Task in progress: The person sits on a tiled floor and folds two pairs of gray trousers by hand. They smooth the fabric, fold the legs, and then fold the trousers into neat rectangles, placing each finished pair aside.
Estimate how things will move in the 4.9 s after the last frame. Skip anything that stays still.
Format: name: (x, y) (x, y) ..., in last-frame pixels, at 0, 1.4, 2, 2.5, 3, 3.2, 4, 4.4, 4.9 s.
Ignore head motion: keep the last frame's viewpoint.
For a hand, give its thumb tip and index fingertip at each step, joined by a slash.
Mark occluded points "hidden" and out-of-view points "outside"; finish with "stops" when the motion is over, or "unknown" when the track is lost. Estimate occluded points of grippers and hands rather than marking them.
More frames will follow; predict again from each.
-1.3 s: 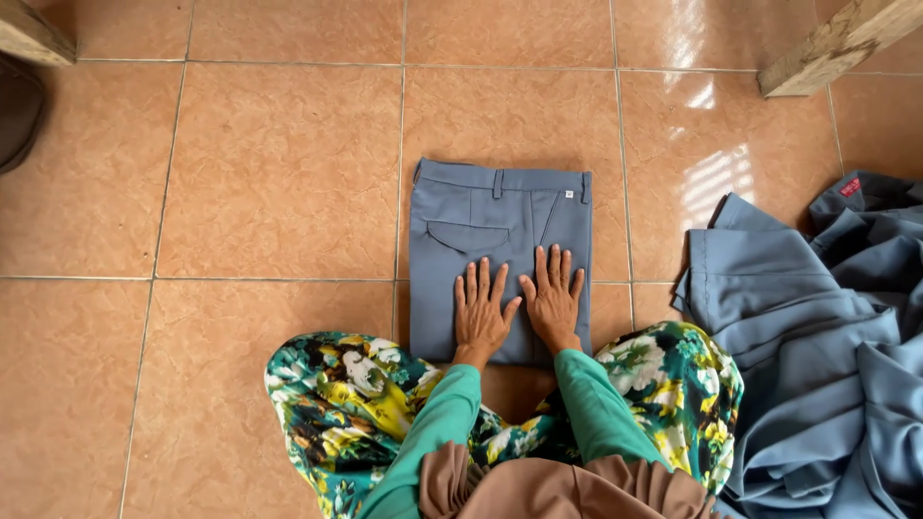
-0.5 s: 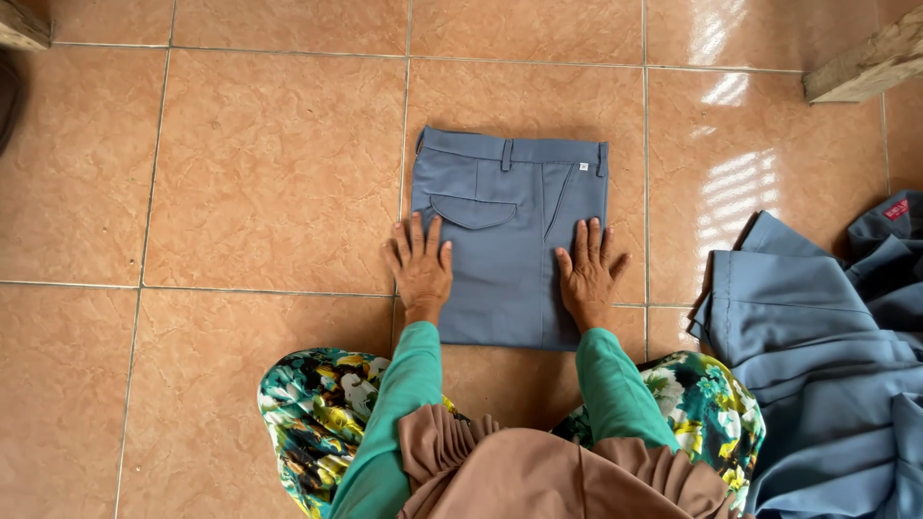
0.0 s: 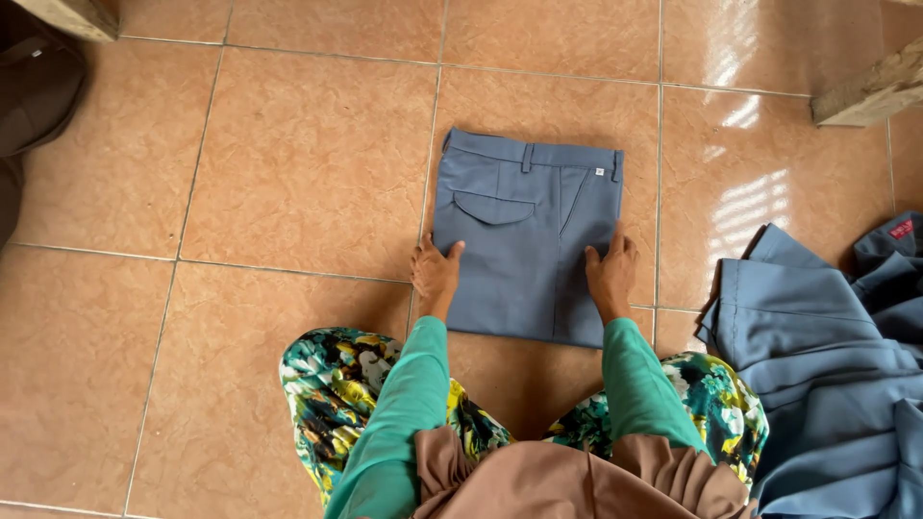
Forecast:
gray trousers: (525, 238) (209, 317) (215, 348) (198, 344) stops
left hand: (462, 243)/(427, 235) (146, 326)/(105, 346) (140, 362)/(99, 366) (213, 300)/(179, 296) (264, 265)/(233, 260) (356, 240)/(325, 224) (678, 272)/(658, 240) (868, 389)/(853, 346) outside
right hand: (588, 250)/(620, 222) (258, 335)/(251, 319) (268, 389)/(266, 369) (254, 310)/(243, 271) (313, 284)/(306, 241) (391, 263)/(402, 222) (691, 298)/(733, 280) (861, 403)/(920, 404) outside

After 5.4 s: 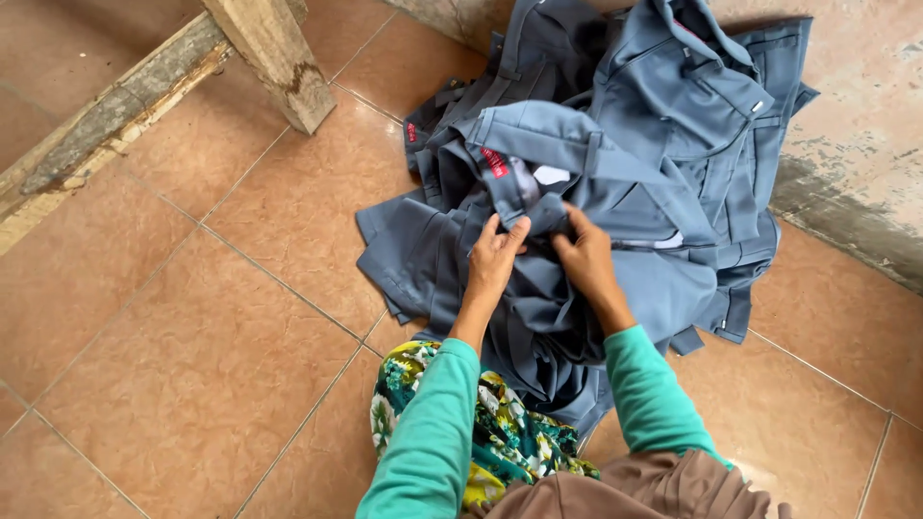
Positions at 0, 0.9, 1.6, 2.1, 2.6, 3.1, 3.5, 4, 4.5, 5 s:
gray trousers: (591, 202) (593, 222) (541, 240) (533, 250) (428, 292) (452, 324) (449, 337) (401, 351) (340, 418) (327, 420)
left hand: (527, 222)/(501, 214) (547, 235)/(538, 202) (387, 281)/(388, 284) (387, 293)/(386, 300) (212, 345)/(222, 351) (228, 362)/(233, 374) (277, 377)/(287, 389) (197, 463)/(208, 466) outside outside
right hand: (552, 234)/(554, 201) (674, 237)/(688, 247) (554, 71)/(555, 54) (514, 168)/(539, 184) (269, 165)/(285, 170) (253, 339)/(260, 339) (292, 401)/(298, 400) (299, 429)/(300, 431) outside (233, 499)/(241, 495)

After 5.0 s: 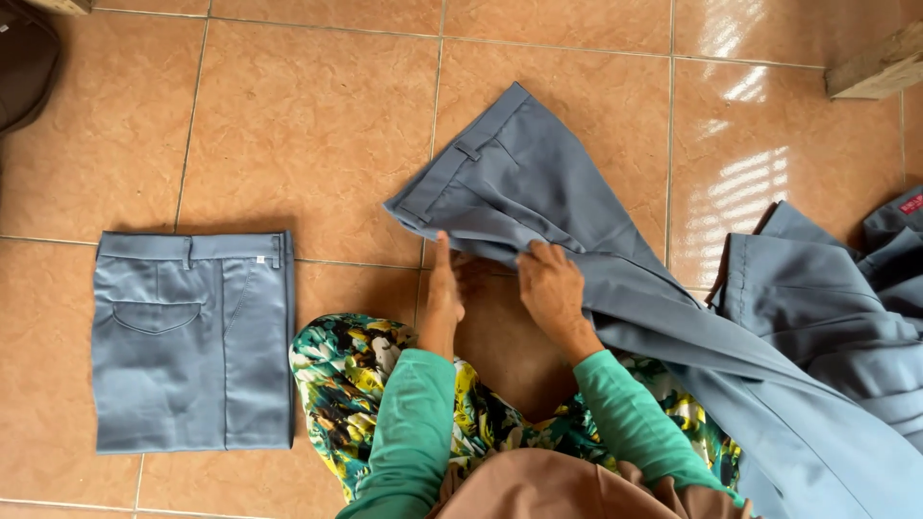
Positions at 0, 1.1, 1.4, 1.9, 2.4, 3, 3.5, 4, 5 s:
gray trousers: (635, 303) (528, 250) (526, 248) (522, 245) (473, 194) (458, 211) (471, 204) (470, 191) (424, 192)
left hand: (441, 226)/(453, 250) (349, 240)/(351, 266) (440, 249)/(446, 274) (484, 245)/(486, 253) (377, 181)/(389, 179) (450, 219)/(463, 234) (444, 169)/(436, 188) (345, 169)/(335, 207) (330, 219)/(314, 237)
right hand: (520, 262)/(522, 266) (474, 269)/(476, 269) (528, 277)/(529, 274) (564, 281)/(565, 287) (623, 238)/(612, 235) (598, 263)/(593, 255) (652, 241)/(642, 233) (670, 268)/(649, 256) (568, 294)/(573, 273)

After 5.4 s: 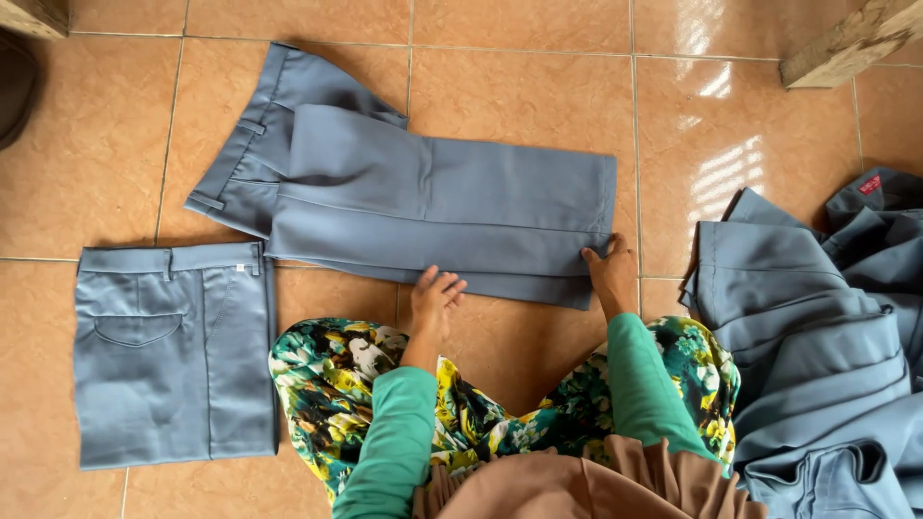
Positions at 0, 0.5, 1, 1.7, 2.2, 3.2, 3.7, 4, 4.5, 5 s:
gray trousers: (404, 199) (407, 198) (404, 200) (397, 207) (398, 212) (391, 238) (393, 235) (393, 235) (393, 235) (413, 238)
left hand: (450, 276)/(433, 269) (425, 263)/(424, 267) (340, 183)/(346, 179) (370, 246)/(355, 263) (363, 260)/(320, 284) (474, 265)/(446, 239) (459, 247)/(439, 223) (504, 256)/(488, 227) (451, 259)/(424, 237) (469, 264)/(441, 246)
right hand: (581, 253)/(612, 237) (591, 237)/(629, 218) (621, 180)/(630, 186) (602, 261)/(605, 262) (599, 270)/(631, 251) (559, 253)/(569, 223) (557, 241)/(569, 214) (512, 258)/(518, 230) (574, 252)/(630, 234) (625, 251)/(630, 242)

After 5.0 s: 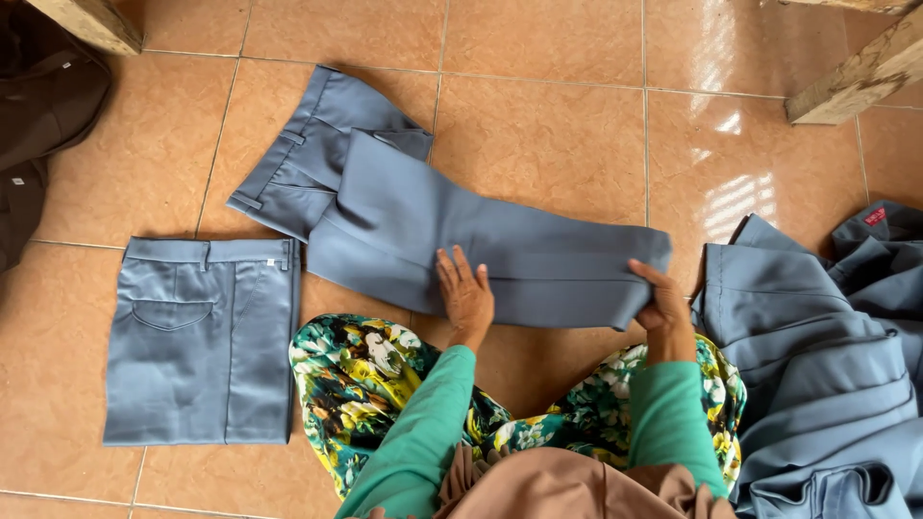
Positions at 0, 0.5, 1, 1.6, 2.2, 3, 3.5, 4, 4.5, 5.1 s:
gray trousers: (430, 238) (553, 240) (499, 214) (465, 207) (466, 208) (467, 208) (467, 208) (471, 214) (525, 245) (506, 259)
left hand: (481, 267)/(455, 248) (636, 286)/(624, 266) (545, 223)/(565, 231) (488, 233)/(479, 220) (481, 228)/(472, 211) (553, 262)/(558, 237) (561, 250)/(564, 223) (497, 256)/(495, 228) (547, 296)/(539, 271) (453, 225)/(483, 242)
right hand: (630, 261)/(636, 256) (795, 267)/(786, 240) (599, 217)/(606, 193) (609, 279)/(621, 263) (638, 243)/(649, 257) (565, 254)/(576, 233) (566, 246)/(575, 224) (618, 283)/(656, 273) (671, 266)/(683, 246) (492, 262)/(516, 229)

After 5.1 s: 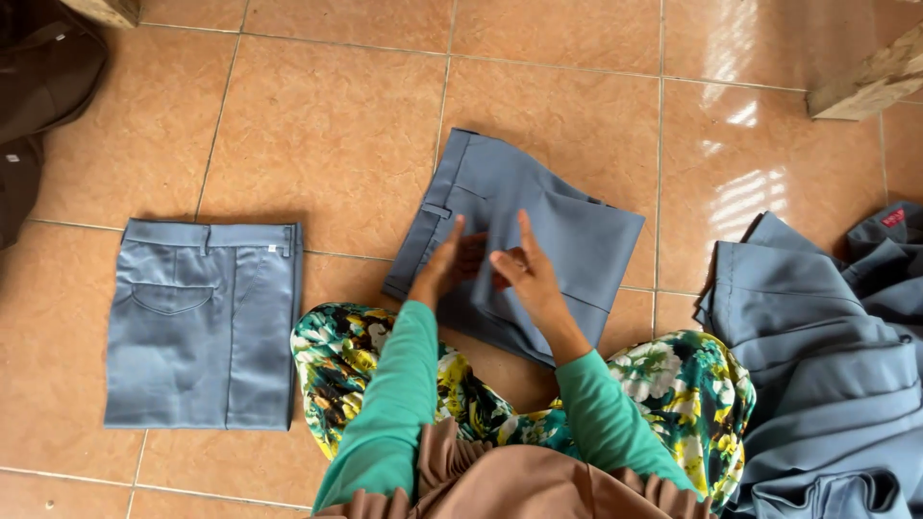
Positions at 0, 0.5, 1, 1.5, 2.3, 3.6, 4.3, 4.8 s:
left hand: (458, 215)/(488, 233) (428, 242)/(419, 234) (441, 268)/(428, 255) (427, 267)/(418, 266) (477, 247)/(457, 224) (518, 254)/(512, 224) stops
right hand: (498, 255)/(523, 221) (546, 287)/(558, 261) (562, 280)/(566, 250) (563, 285)/(568, 255) (580, 264)/(596, 242) (570, 240)/(569, 233) (579, 217)/(588, 193) (558, 248)/(570, 221)

